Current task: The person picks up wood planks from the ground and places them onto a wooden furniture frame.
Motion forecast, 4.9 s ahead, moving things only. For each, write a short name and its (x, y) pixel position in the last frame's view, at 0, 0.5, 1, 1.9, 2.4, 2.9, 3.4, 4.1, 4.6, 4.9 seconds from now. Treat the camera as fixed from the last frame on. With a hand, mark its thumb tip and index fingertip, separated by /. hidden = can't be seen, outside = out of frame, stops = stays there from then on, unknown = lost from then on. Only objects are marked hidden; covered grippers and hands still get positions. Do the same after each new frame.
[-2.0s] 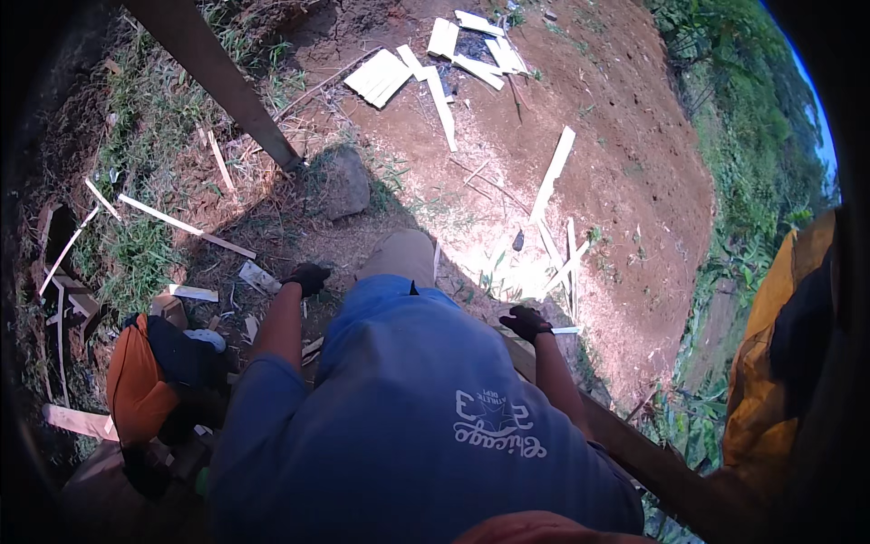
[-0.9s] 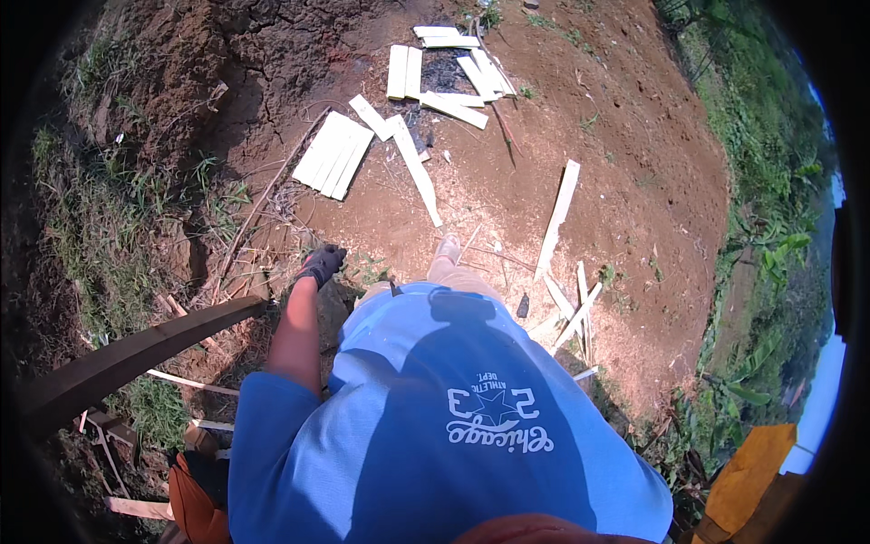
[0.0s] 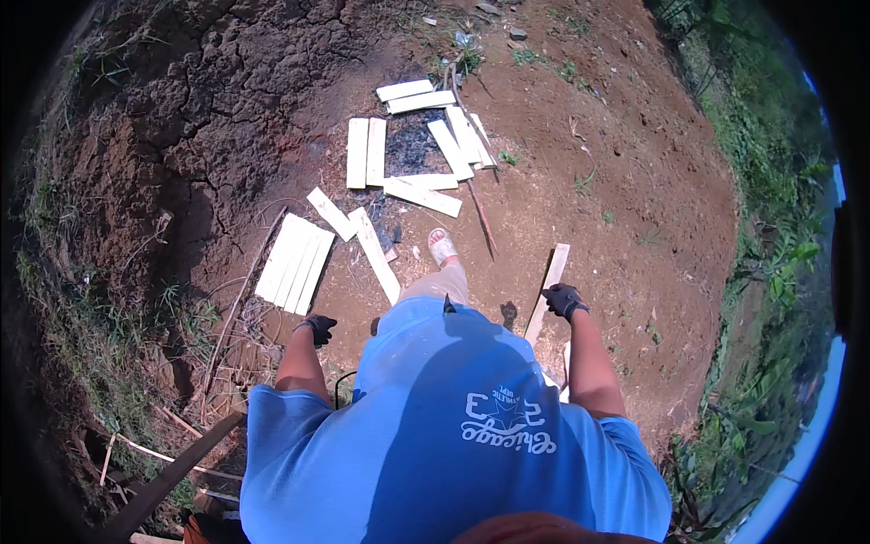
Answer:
pale wood plank: (450, 150) (450, 150) (450, 150) (457, 146) (457, 162) (422, 195) (419, 196) (419, 197) (431, 189) (438, 172)
left hand: (331, 336)/(335, 323) (453, 150)/(441, 149) (438, 151)/(441, 156) (481, 167)/(471, 176) (478, 170)/(467, 175) (464, 185)/(458, 189) (469, 191)/(460, 194) (471, 188)/(465, 192) (478, 185)/(469, 187) (460, 170)/(433, 184)
right hand: (543, 292)/(547, 297) (591, 280)/(597, 290) (565, 97)/(573, 98) (457, 163)/(470, 146) (461, 177)/(466, 171) (434, 213)/(436, 190) (419, 207)/(423, 184) (420, 206)/(424, 185) (426, 199)/(429, 185) (441, 180)/(438, 184)

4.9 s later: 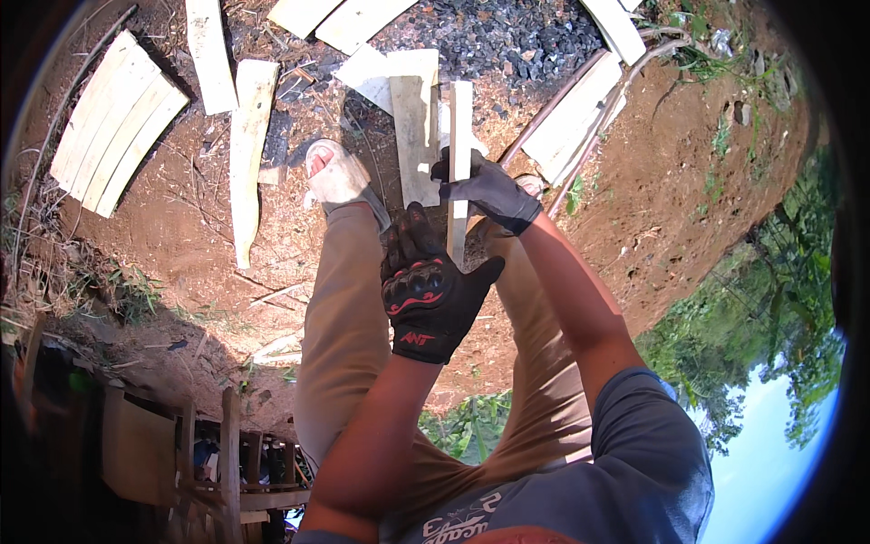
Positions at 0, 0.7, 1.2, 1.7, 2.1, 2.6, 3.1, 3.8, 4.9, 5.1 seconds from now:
pale wood plank: (459, 170) (492, 225) (483, 232) (486, 238) (419, 246) (378, 258) (439, 266) (445, 236) (443, 241) (500, 248)
pale wood plank with dark specks: (370, 78) (370, 78) (370, 78) (370, 78) (394, 75) (487, 131) (521, 131) (466, 85) stops
pale wood plank: (571, 113) (571, 113) (571, 113) (571, 113) (571, 113) (571, 113) (571, 113) (571, 113) (591, 154) (586, 185)
left hand: (488, 262)/(415, 213) (507, 261)/(458, 243) (498, 279)/(453, 256) (503, 284)/(458, 261) (487, 267)/(452, 247) (430, 238)/(420, 222) (446, 244)/(452, 216) (446, 238)/(444, 227) (436, 240)/(442, 226) (468, 230)/(481, 223)
right hand: (445, 194)/(437, 163) (527, 154)/(560, 136) (523, 154)/(563, 136) (530, 143)/(549, 141) (451, 151)/(461, 135) (523, 202)/(536, 198) (532, 219)/(542, 217) (509, 206)/(516, 201) (602, 186)/(564, 177) (621, 254)/(565, 237)

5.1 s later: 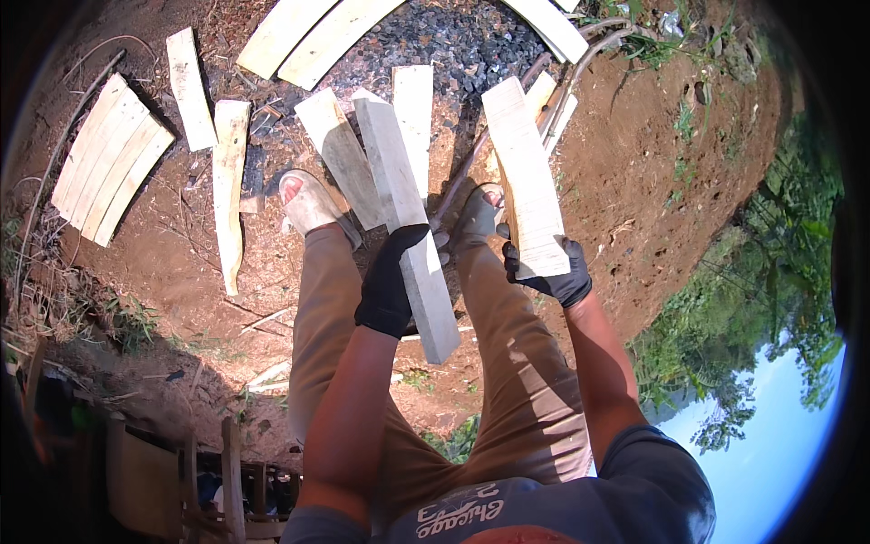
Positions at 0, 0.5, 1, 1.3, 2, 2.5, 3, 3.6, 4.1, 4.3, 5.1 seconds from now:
pale wood plank: (406, 224) (392, 222) (371, 211) (358, 209) (343, 174) (302, 132) (357, 142) (415, 127) (411, 144) (401, 144) (319, 161)
pale wood plank: (525, 177) (406, 202) (369, 186) (348, 186) (327, 153) (308, 68) (374, 91) (421, 78) (427, 98) (418, 102) (334, 114)
thick pale wood plank: (551, 24) (551, 24) (551, 24) (551, 24) (551, 24) outside outside (446, 67) (448, 50) (441, 66) (438, 81)
left hand: (412, 230)/(429, 224) (403, 220)/(432, 213) (381, 226)/(418, 207) (379, 208)/(399, 197) (374, 175)/(376, 174) (351, 148)/(310, 135) (406, 140)/(359, 148) (447, 202)/(409, 130) (452, 202)/(413, 146) (442, 177)/(404, 141) (328, 141)/(342, 147)
right hand: (569, 237)/(513, 229) (448, 340)/(462, 248) (435, 352)/(453, 248) (432, 332)/(443, 251) (588, 134)/(610, 112) outside (571, 37)/outside (424, 88)/(432, 63) (422, 54)/(428, 70) (448, 32)/(440, 52) outside

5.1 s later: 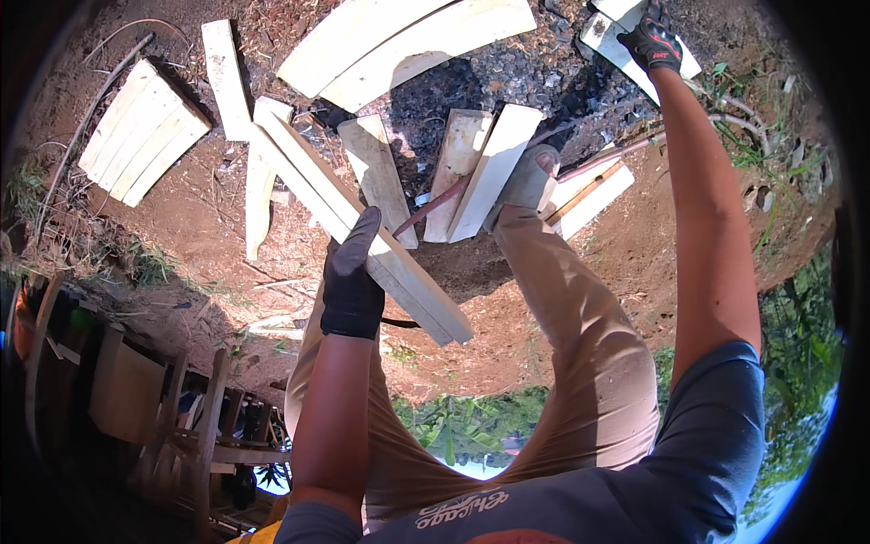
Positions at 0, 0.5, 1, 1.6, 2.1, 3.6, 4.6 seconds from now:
pale wood plank: (348, 231) (348, 231) (404, 230) (342, 251) (341, 265) (324, 267) (295, 257)
pale wood plank: (364, 223) (367, 225) (429, 232) (363, 251) (358, 258) (342, 260) (307, 248)
pale wood plank: (636, 20) (644, 64) (454, 225) (357, 268) (376, 243) (348, 260) (301, 249)
pale wood plank with dark knot: (618, 54) (618, 54) (618, 54) (618, 54) (618, 54) (233, 319) (392, 242)
left hand: (359, 216)/(374, 215) (367, 224)/(372, 214) (441, 280)/(408, 226) (390, 304)/(352, 247) (367, 279)/(373, 251) (339, 278)/(365, 253) (311, 251)/(314, 231)
right hand: (622, 37)/(659, 2) (630, 57)/(633, 48) (463, 170)/(465, 152) (319, 174)/(315, 174) (550, 95)/(541, 98) (352, 321)/(378, 280) (447, 224)/(454, 230)

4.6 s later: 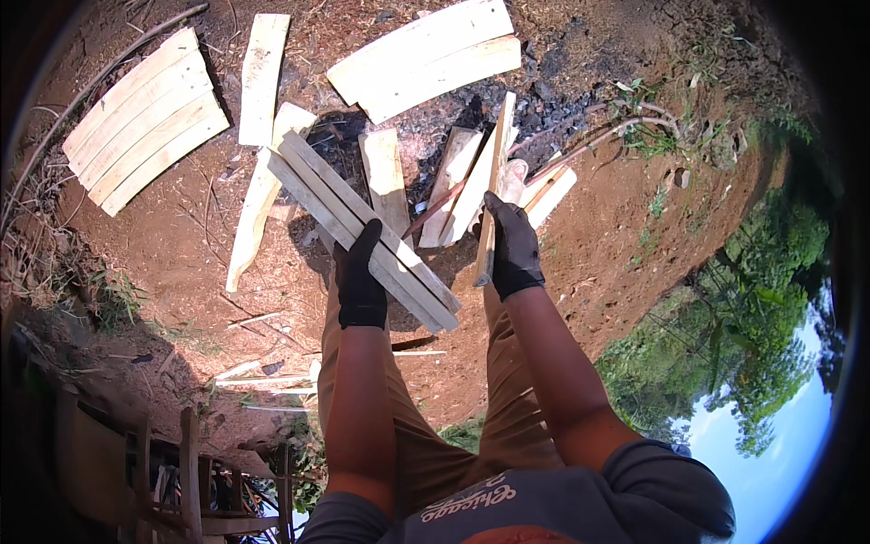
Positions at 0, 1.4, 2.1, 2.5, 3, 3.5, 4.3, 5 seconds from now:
pale wood plank: (348, 241) (328, 247) (332, 242) (335, 240) (357, 237) (367, 226) (351, 230) (285, 253)
pale wood plank: (362, 231) (341, 235) (344, 232) (348, 229) (371, 227) (385, 218) (370, 217) (334, 232)
pale wood plank: (374, 222) (350, 223) (351, 217) (356, 215) (381, 214) (396, 204) (384, 206) (344, 223)
pale wood plank with dark knot: (496, 188) (438, 63) (441, 68) (465, 107) (487, 67) (500, 73) (451, 88) (451, 88)
wide pale wood plank: (419, 41) (419, 41) (400, 78) (423, 100) (464, 68) (473, 81) (382, 178) (309, 230)
left hand: (375, 228)/(363, 218) (351, 229)/(351, 224) (353, 224)/(352, 223) (352, 222)/(354, 217) (379, 228)/(374, 218) (407, 231)/(392, 215) (376, 241)/(387, 240) (315, 250)/(315, 228)
right hand: (491, 198)/(489, 207) (435, 72)/(425, 57) (452, 64)/(444, 54) (496, 129)/(504, 102) (462, 111)/(505, 83) (493, 100)/(524, 66) (395, 262)/(400, 217) (386, 134)/(377, 109)

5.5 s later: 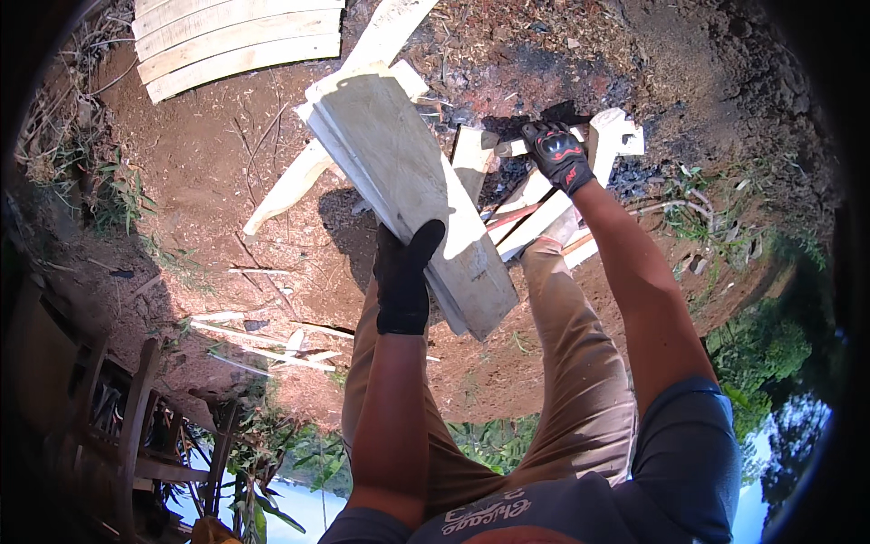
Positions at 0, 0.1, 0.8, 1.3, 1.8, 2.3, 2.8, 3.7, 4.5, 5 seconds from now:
pale wood plank: (383, 224) (377, 226) (400, 222) (411, 223) (424, 229) (426, 231) (428, 234) (448, 239) (460, 232) hidden
pale wood plank: (394, 219) (388, 220) (413, 216) (423, 218) (434, 224) (437, 226) (438, 230) (459, 234) (470, 232) hidden
thick pale wood plank: (536, 224) (536, 224) (536, 224) (536, 224) (536, 224) (536, 224) (551, 211) (610, 241) (673, 277) (489, 242)
pale wood plank: (404, 214) (398, 214) (422, 210) (432, 214) (442, 221) (447, 222) (446, 228) (468, 232) (479, 231) hidden
pale wood plank with dark knot: (602, 143) (602, 143) (602, 143) (602, 143) (593, 140) (622, 117) (654, 128) stops
wide pale wood plank: (421, 204) (416, 204) (442, 203) (453, 207) (463, 212) (466, 214) (465, 220) (486, 224) (490, 233) hidden
wood plank with bark edge: (546, 141) (549, 150) (672, 214) (639, 140) stops
left hand: (430, 228)/(403, 202) (435, 228)/(406, 203) (456, 229)/(421, 203) (465, 232)/(426, 208) (472, 242)/(431, 225) (482, 238)/(442, 219) (482, 241)/(450, 219) (495, 247)/(468, 218) (484, 267)/(475, 223) (411, 260)/(420, 243)
right hand: (527, 146)/(514, 122) (548, 158)/(535, 131) (692, 244)/(704, 212) (582, 164)/(616, 140) (579, 140)/(582, 134) (620, 107)/(599, 97) (524, 200)/(539, 208) (596, 227)/(587, 221) (544, 245)/(571, 196) (459, 232)/(495, 178)

